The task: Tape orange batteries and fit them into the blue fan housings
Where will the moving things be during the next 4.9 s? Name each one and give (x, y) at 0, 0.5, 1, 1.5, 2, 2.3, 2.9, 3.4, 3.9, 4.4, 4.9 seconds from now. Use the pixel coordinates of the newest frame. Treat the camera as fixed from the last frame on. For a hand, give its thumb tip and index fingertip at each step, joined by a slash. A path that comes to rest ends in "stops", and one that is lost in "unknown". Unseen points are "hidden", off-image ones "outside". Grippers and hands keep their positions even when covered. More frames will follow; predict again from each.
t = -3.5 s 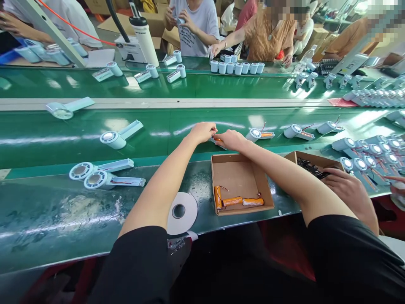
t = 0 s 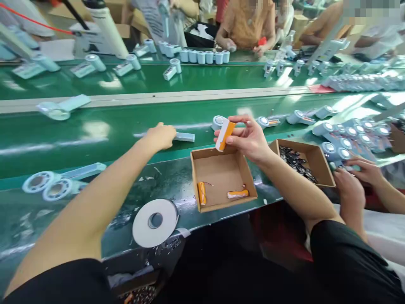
white tape roll: (155, 222) (155, 222) (155, 222) (145, 230) (118, 232) (163, 225) (167, 226) (187, 236) (137, 228) stops
orange battery: (225, 135) (186, 134) (185, 135) (224, 144) stops
orange battery: (202, 193) (202, 193) (202, 193) (202, 193) (202, 193) (202, 197) (200, 222) (221, 200) (267, 186) (207, 131) (185, 136)
light blue fan housing: (176, 136) (180, 136) (179, 134) (206, 137) stops
light blue fan housing: (66, 189) (66, 189) (66, 189) (66, 189) (66, 189) (66, 189) (66, 189) (66, 189) (84, 188) (175, 142) (178, 139)
left hand: (176, 145)/(174, 143) (179, 132)/(179, 132) (179, 129)/(179, 125) (146, 251)/(155, 235) (132, 246)/(122, 241) (164, 240)/(165, 231) (159, 243)/(175, 227) (203, 243)/(192, 234) (92, 196)/(98, 191) (174, 143)/(175, 145) (176, 130)/(177, 135)
right hand: (225, 140)/(226, 123) (190, 138)/(184, 131) (188, 141)/(184, 135) (228, 239)/(216, 216) (201, 201)/(200, 192) (202, 194)/(202, 190) (199, 235)/(198, 209) (241, 191)/(246, 173) (267, 193)/(272, 177) (205, 133)/(206, 119) (186, 140)/(181, 134)

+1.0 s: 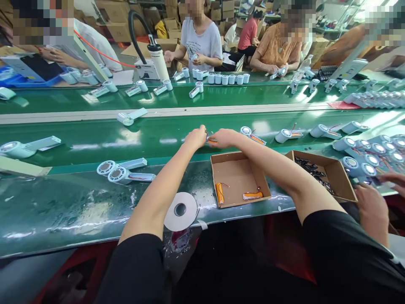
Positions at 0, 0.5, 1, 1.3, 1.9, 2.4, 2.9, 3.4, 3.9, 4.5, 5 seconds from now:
white tape roll: (180, 210) (173, 213) (160, 205) (190, 208) (195, 209) (209, 220) (168, 210) (168, 210) (168, 210) (168, 210) (173, 207)
orange battery: (211, 140) (247, 146) stops
orange battery: (220, 193) (220, 193) (220, 193) (221, 194) (222, 208) (240, 191) (282, 190) (230, 137) (209, 142) (222, 146) (222, 146)
light blue fan housing: (208, 139) (232, 141) stops
light blue fan housing: (127, 176) (127, 176) (127, 176) (127, 176) (127, 176) (127, 176) (134, 173) (201, 146) (204, 143) (213, 144) (213, 144)
shallow cardboard tray: (239, 178) (239, 178) (239, 178) (239, 178) (239, 178) (239, 178) (239, 178) (239, 178) (239, 178) (238, 178) (253, 211)
left hand: (205, 135)/(205, 132) (173, 231)/(181, 218) (167, 220)/(164, 212) (189, 222)/(192, 213) (186, 223)/(200, 211) (220, 231)/(213, 221) (138, 181)/(141, 178) (200, 147)/(200, 148) (202, 137)/(202, 141) (191, 185)/(193, 175) (170, 218)/(171, 211)
right hand: (212, 146)/(209, 141) (244, 228)/(234, 209) (220, 197)/(219, 190) (221, 192)/(220, 188) (221, 218)/(220, 198) (258, 185)/(262, 173) (282, 195)/(287, 183) (229, 138)/(230, 128) (210, 145)/(206, 140) (237, 164)/(229, 158) (202, 260)/(195, 240)

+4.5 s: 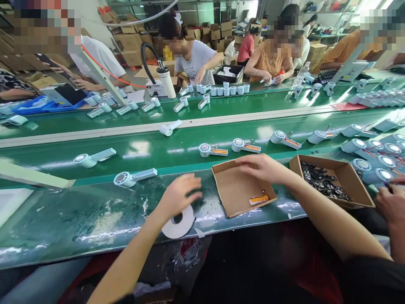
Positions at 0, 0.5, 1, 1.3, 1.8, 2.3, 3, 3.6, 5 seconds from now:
white tape roll: (178, 220) (183, 216) (150, 216) (192, 219) (209, 231) (213, 230) (218, 224) (224, 213) (188, 192)
orange battery: (259, 199) (259, 199) (255, 199) (252, 199) (241, 210) (250, 225) (247, 227) (246, 214) (283, 186)
shallow cardboard tray: (243, 185) (234, 176) stops
left hand: (199, 194)/(201, 184) (181, 227)/(182, 220) (175, 228)/(163, 221) (201, 232)/(194, 223) (214, 245)/(212, 233) (213, 244)/(217, 232) (216, 235)/(227, 224) (220, 228)/(230, 214) (194, 131)/(187, 126)
right hand: (242, 172)/(234, 166) (213, 270)/(206, 250) (240, 229)/(234, 227) (254, 201)/(247, 198) (250, 212)/(247, 208) (250, 240)/(250, 244) (241, 231)/(237, 226) (242, 218)/(238, 215) (281, 191)/(289, 184)

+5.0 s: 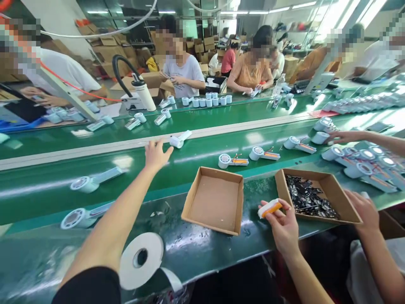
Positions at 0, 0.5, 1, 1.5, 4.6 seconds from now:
orange battery: (271, 208) (267, 215) (214, 145) (214, 157) (238, 156)
light blue fan housing: (179, 139) (200, 151) (205, 158) (210, 159) (231, 153)
left hand: (171, 148)/(164, 142) (190, 160)/(199, 153) (199, 162)/(200, 162) (207, 153)/(208, 153) unknown
right hand: (269, 214)/(278, 203) (265, 217)/(272, 203) (214, 153)/(214, 139) (214, 161)/(209, 154) unknown

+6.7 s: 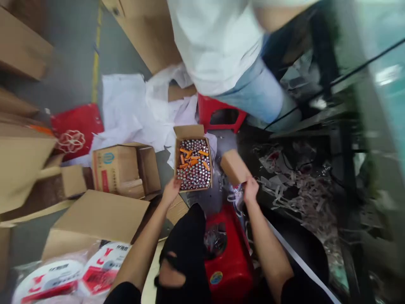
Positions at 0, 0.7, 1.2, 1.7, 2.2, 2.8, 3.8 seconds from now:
small cardboard box: (235, 168) (216, 165) (216, 165) (216, 165) (222, 166) (217, 167) (223, 171)
orange battery: hidden (204, 153) (208, 154) (218, 162) (229, 169) hidden hidden
left hand: (182, 179)/(181, 175) (206, 168)/(200, 158) (205, 164)/(201, 155) (206, 164)/(200, 154) (207, 165)/(201, 156) (209, 166)/(203, 157) (202, 165)/(201, 163)
right hand: (247, 176)/(246, 185) (205, 174)/(208, 162) (213, 159)/(213, 160) (220, 167)/(221, 164) (227, 170)/(229, 169) (224, 164)/(225, 161) (200, 160)/(201, 159)

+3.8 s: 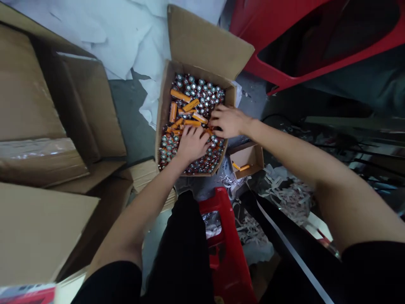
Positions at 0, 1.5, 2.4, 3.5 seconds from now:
handful of orange batteries: (208, 130) (201, 128) (253, 161) (234, 160)
handful of orange batteries: (183, 107) (183, 107) (183, 107) (180, 121)
left hand: (210, 139)/(206, 132) (205, 140)/(204, 134) (255, 169)/(253, 160) (181, 142)/(181, 136)
right hand: (207, 128)/(208, 124) (209, 129)/(205, 131) (253, 163)/(252, 159) (188, 113)/(186, 103)

